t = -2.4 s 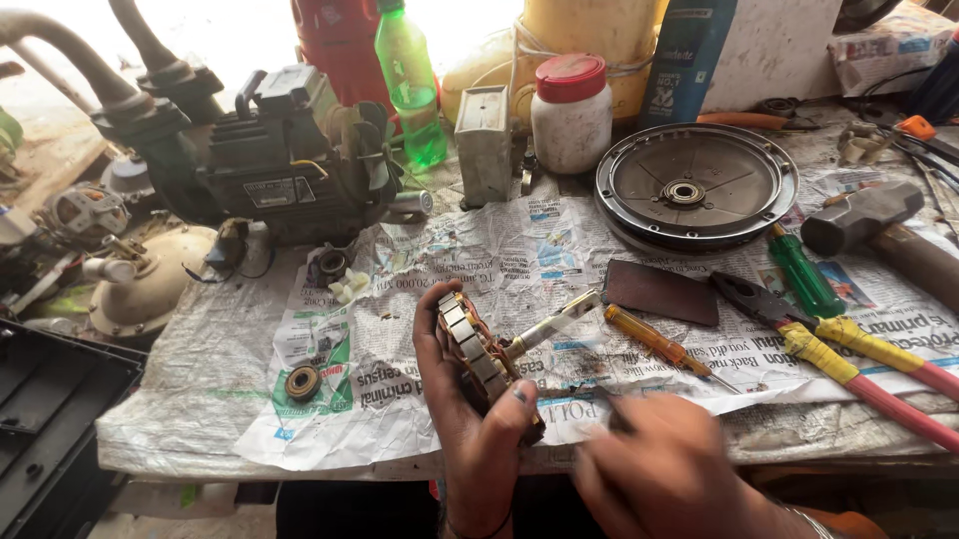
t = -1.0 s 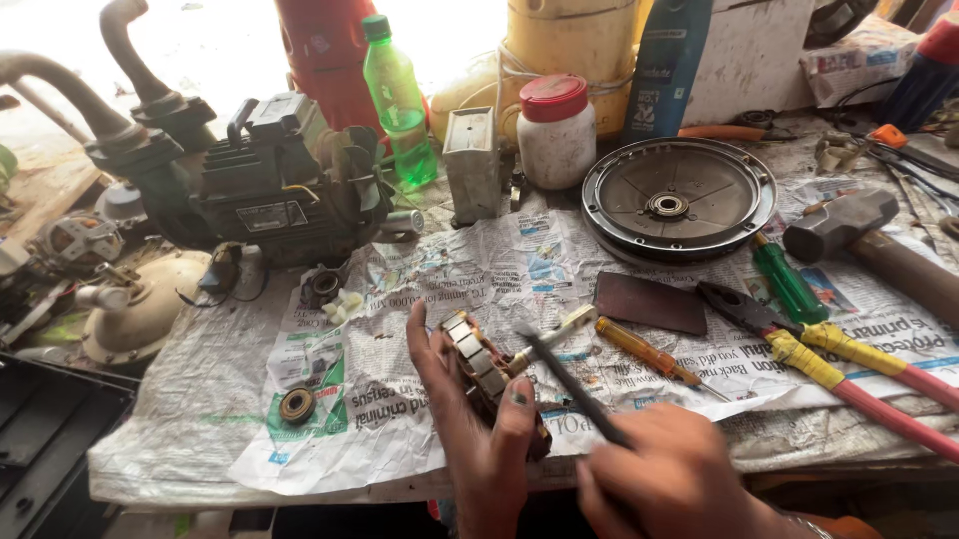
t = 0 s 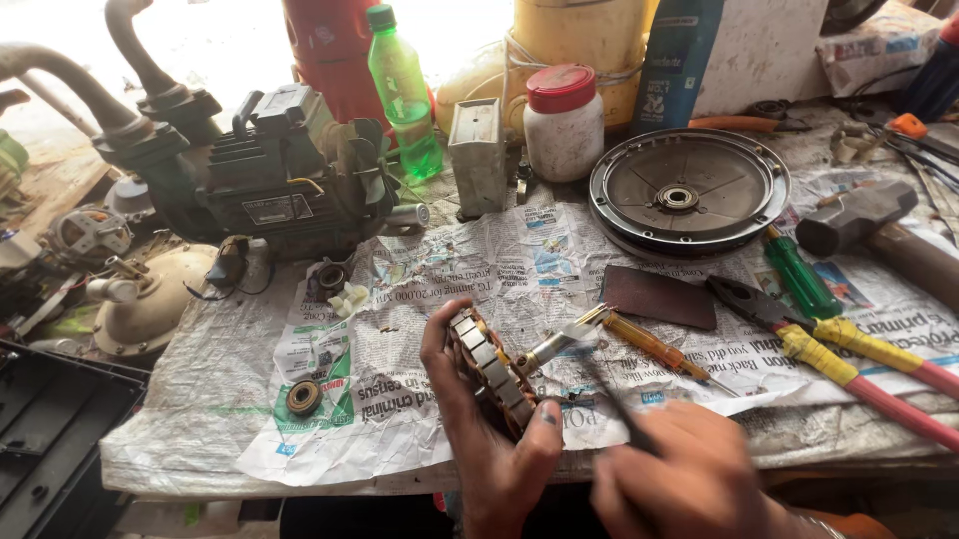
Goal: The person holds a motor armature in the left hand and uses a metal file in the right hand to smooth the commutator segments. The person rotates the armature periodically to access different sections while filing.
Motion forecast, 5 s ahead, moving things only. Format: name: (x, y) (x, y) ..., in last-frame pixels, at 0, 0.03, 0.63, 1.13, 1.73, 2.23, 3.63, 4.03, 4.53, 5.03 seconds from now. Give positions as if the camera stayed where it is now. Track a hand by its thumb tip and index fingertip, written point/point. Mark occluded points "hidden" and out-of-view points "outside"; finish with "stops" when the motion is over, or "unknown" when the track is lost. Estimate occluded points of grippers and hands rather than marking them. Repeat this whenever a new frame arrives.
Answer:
motor armature with steel shaft: (494, 377) (493, 378) (498, 381) (489, 378) (495, 375) (494, 368) (499, 358) (489, 368) stops
dark metal file: (620, 410) (670, 457) (639, 427) (562, 373) (576, 376) (674, 456) (566, 374) (672, 484) (561, 376) (673, 481)
left hand: (539, 411)/(455, 300) (539, 413)/(456, 300) (539, 425)/(454, 298) (541, 420)/(435, 309) (545, 416)/(451, 301) (547, 407)/(449, 291) (553, 396)/(453, 285) (531, 390)/(442, 283) (527, 382)/(443, 294) (518, 372)/(446, 291)
right hand: (600, 463)/(628, 465) (606, 459)/(632, 464) (610, 471)/(635, 476) (587, 468)/(611, 465) (591, 466)/(620, 469) (588, 472)/(634, 498) (592, 482)/(618, 472) (629, 469)/(658, 457) (580, 486)/(607, 480) (614, 478)/(640, 484)

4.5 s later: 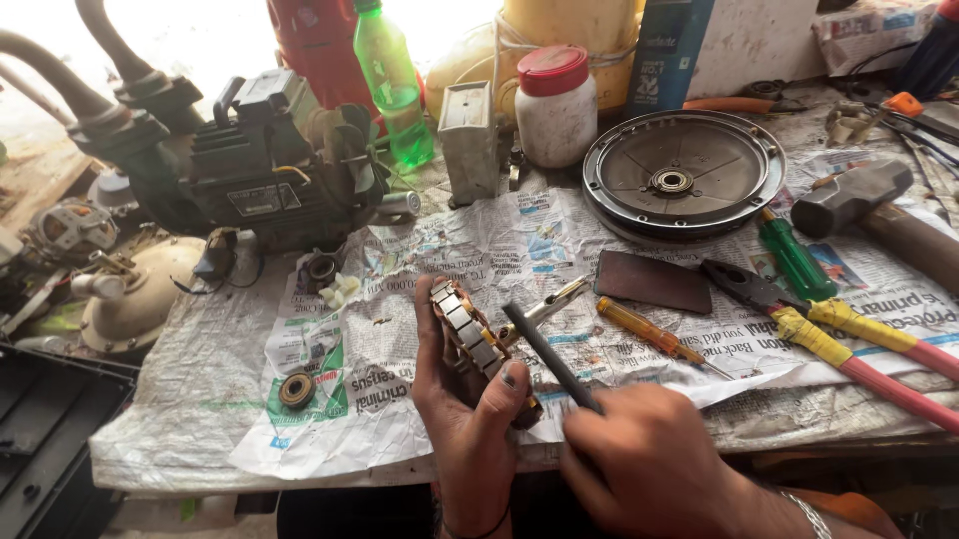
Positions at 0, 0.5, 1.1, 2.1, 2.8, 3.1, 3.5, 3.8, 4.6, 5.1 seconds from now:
motor armature with steel shaft: (482, 350) (482, 348) (480, 351) (484, 360) (489, 361) (491, 362) (497, 364) (494, 359) (486, 355) (486, 358)
dark metal file: (554, 362) (665, 463) (667, 480) (560, 358) (566, 363) (568, 362) (622, 402) (670, 460) (561, 358) (721, 511)
left hand: (518, 368)/(433, 282) (510, 358)/(436, 279) (498, 353)/(433, 278) (534, 397)/(450, 286) (533, 416)/(445, 288) (538, 419)/(447, 287) (548, 414)/(441, 287) (550, 410)/(453, 279) (535, 400)/(443, 284) (531, 405)/(445, 280)
right hand: (574, 470)/(601, 464) (607, 461)/(633, 466) (607, 459)/(637, 466) (589, 457)/(611, 456) (582, 464)/(614, 468) (581, 464)/(612, 464) (599, 463)/(641, 474) (603, 467)/(633, 469) (586, 461)/(612, 455) (612, 469)/(644, 478)

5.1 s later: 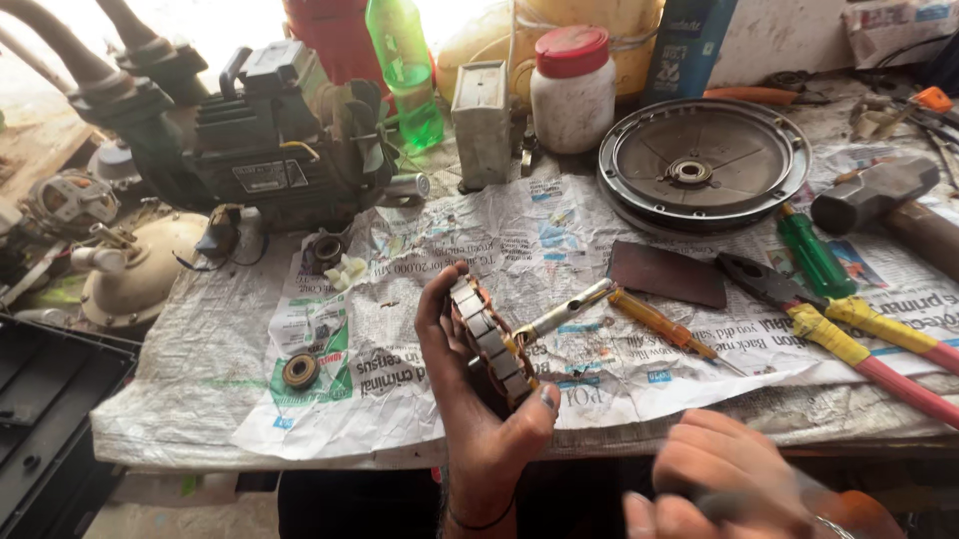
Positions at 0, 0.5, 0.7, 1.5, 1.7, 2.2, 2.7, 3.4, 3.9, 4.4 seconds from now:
dark metal file: (722, 505) (577, 382) (555, 355) (688, 491) (587, 384) (577, 356) (718, 456) (691, 426) (595, 372) (613, 390)
left hand: (536, 393)/(452, 264) (534, 392)/(455, 271) (536, 389)/(452, 268) (539, 390)/(454, 265) (541, 388)/(453, 268) (540, 393)/(454, 266) (563, 392)/(452, 259) (573, 404)/(431, 266) (561, 409)/(458, 263) (557, 399)/(457, 260)
right hand: (613, 459)/(645, 470) (594, 460)/(623, 471) (581, 457)/(607, 451) (597, 477)/(648, 487) (593, 465)/(628, 475) (594, 457)/(620, 455) (628, 451)/(672, 471) (636, 441)/(655, 440) (600, 461)/(629, 465) (604, 449)/(624, 447)

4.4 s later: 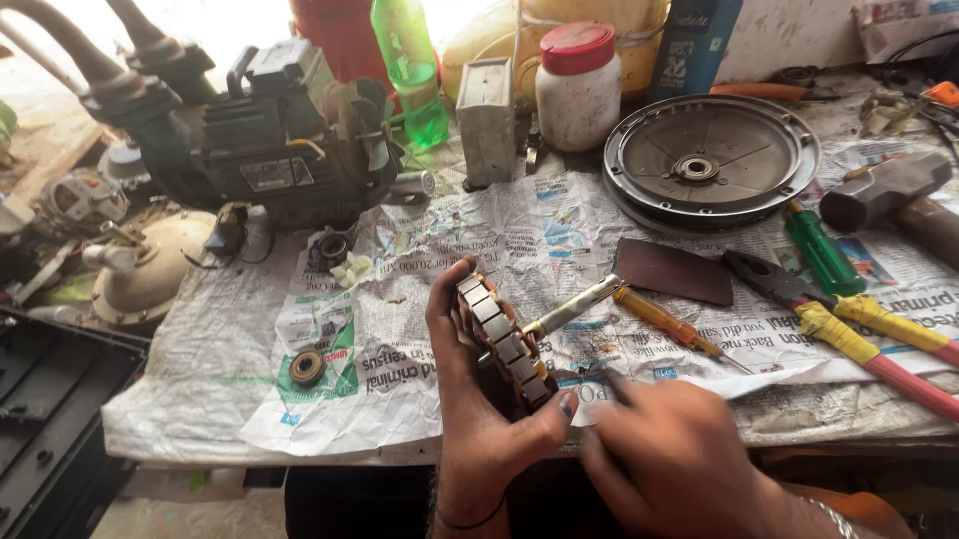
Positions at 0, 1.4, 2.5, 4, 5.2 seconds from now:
motor armature with steel shaft: (505, 343) (510, 344) (510, 337) (532, 345) (511, 350)
dark metal file: (617, 389) (685, 459) (580, 347) (587, 335) (706, 461)
left hand: (561, 397)/(462, 259) (567, 397)/(472, 259) (563, 396)/(466, 268) (594, 410)/(491, 271) (573, 394)/(472, 279)
right hand: (609, 448)/(629, 446) (634, 451)/(660, 455) (601, 451)/(618, 442) (595, 431)/(616, 423) (625, 454)/(658, 464)

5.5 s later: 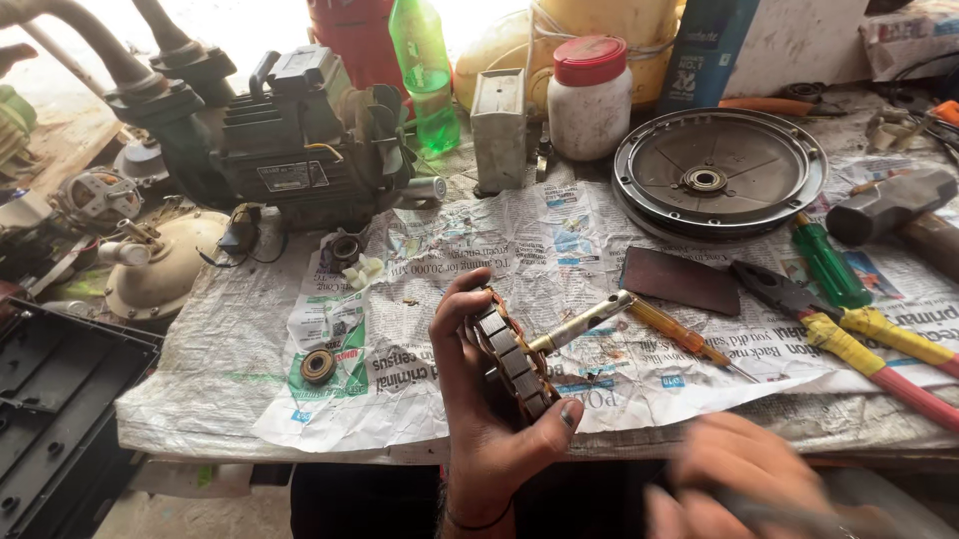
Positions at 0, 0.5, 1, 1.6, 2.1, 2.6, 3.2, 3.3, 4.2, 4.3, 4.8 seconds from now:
dark metal file: (749, 512) (647, 405) (582, 364) (632, 405) (604, 383) (582, 365) (580, 363) (692, 465) (682, 455) (676, 464) (661, 428)
left hand: (571, 405)/(482, 288) (566, 414)/(481, 294) (568, 403)/(482, 293) (573, 405)/(485, 292) (574, 405)/(485, 291) (571, 400)/(483, 294) (571, 400)/(483, 291) (573, 407)/(490, 292) (577, 394)/(480, 268) stops
right hand: (626, 470)/(656, 475) (643, 462)/(668, 464) (612, 463)/(640, 462) (618, 459)/(641, 464) (624, 476)/(661, 479) (603, 471)/(627, 465) (612, 478)/(627, 464) (643, 464)/(672, 466) (631, 468)/(654, 465) (632, 467)/(655, 467) (641, 464)/(661, 466)

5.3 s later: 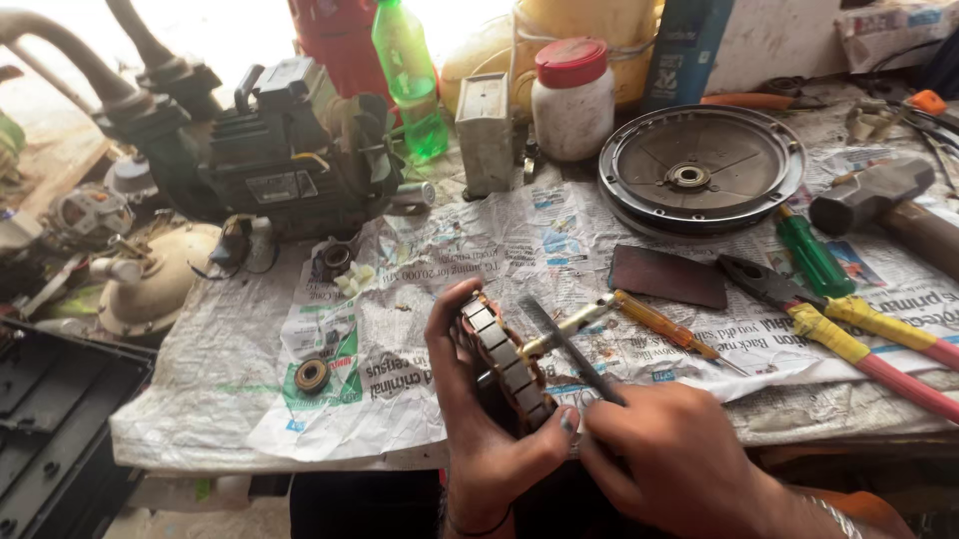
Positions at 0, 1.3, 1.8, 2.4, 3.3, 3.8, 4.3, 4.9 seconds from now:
dark metal file: (572, 353) (571, 358) (588, 355) (661, 334) (585, 356) (581, 356) (599, 358) (581, 357)
left hand: (564, 411)/(468, 282) (567, 413)/(473, 294) (554, 409)/(465, 290) (550, 412)/(457, 285) (549, 415)/(456, 285) (553, 416)/(458, 288) (559, 410)/(457, 288) (567, 409)/(448, 298)
right hand: (594, 450)/(619, 446) (591, 459)/(602, 444) (586, 429)/(596, 413) (655, 405)/(692, 325) (613, 398)/(614, 351) (623, 408)/(609, 348) (639, 415)/(637, 356) (632, 412)/(618, 358)

